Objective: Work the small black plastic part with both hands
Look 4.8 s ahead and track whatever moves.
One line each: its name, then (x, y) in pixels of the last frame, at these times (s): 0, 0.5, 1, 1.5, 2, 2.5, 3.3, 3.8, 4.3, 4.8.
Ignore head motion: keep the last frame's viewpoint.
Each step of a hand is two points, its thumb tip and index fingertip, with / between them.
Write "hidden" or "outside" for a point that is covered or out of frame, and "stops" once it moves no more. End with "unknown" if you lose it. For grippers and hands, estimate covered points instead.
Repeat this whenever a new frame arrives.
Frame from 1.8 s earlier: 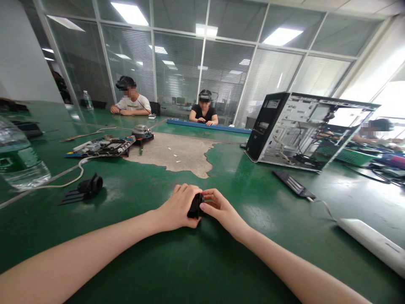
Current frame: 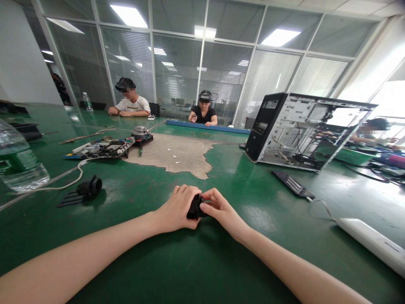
right hand: (202, 205)/(204, 199) (202, 206)/(205, 202) (201, 209)/(203, 201) (201, 206)/(202, 199) (201, 206)/(205, 201) (199, 217)/(204, 202) (201, 206)/(205, 202) (200, 213)/(205, 203) (200, 215)/(205, 202) (201, 208)/(203, 199)

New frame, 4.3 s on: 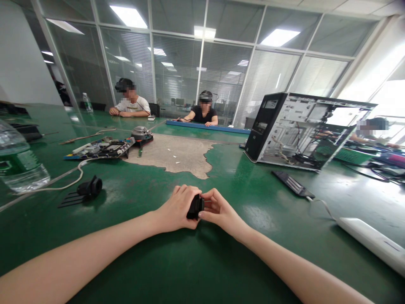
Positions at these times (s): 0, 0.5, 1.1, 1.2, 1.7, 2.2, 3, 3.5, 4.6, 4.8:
right hand: (200, 215)/(204, 202) (201, 208)/(203, 199) (200, 210)/(203, 200) (199, 217)/(206, 202) (199, 212)/(204, 201) (201, 204)/(202, 198) (200, 218)/(207, 203) (197, 213)/(201, 201) (199, 213)/(203, 205) (199, 209)/(204, 204)

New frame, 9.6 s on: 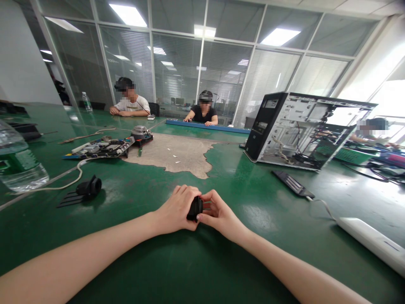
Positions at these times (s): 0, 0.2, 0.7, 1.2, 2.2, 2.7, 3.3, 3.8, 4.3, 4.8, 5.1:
right hand: (198, 217)/(204, 204) (200, 208)/(204, 203) (199, 216)/(204, 204) (199, 212)/(202, 202) (200, 210)/(204, 202) (201, 209)/(205, 203) (201, 209)/(204, 204) (199, 215)/(205, 204) (199, 217)/(203, 203) (200, 209)/(202, 201) (200, 213)/(206, 204)

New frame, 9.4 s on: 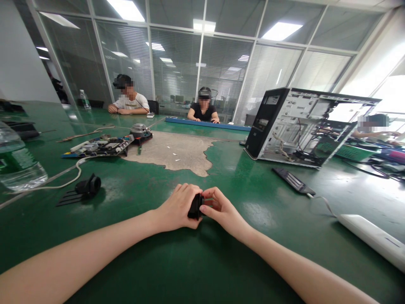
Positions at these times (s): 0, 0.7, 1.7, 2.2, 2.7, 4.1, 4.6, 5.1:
right hand: (201, 208)/(204, 199) (201, 205)/(203, 199) (201, 206)/(202, 197) (201, 207)/(204, 200) (201, 210)/(205, 202) (201, 207)/(204, 202) (202, 210)/(205, 201) (200, 217)/(204, 201)

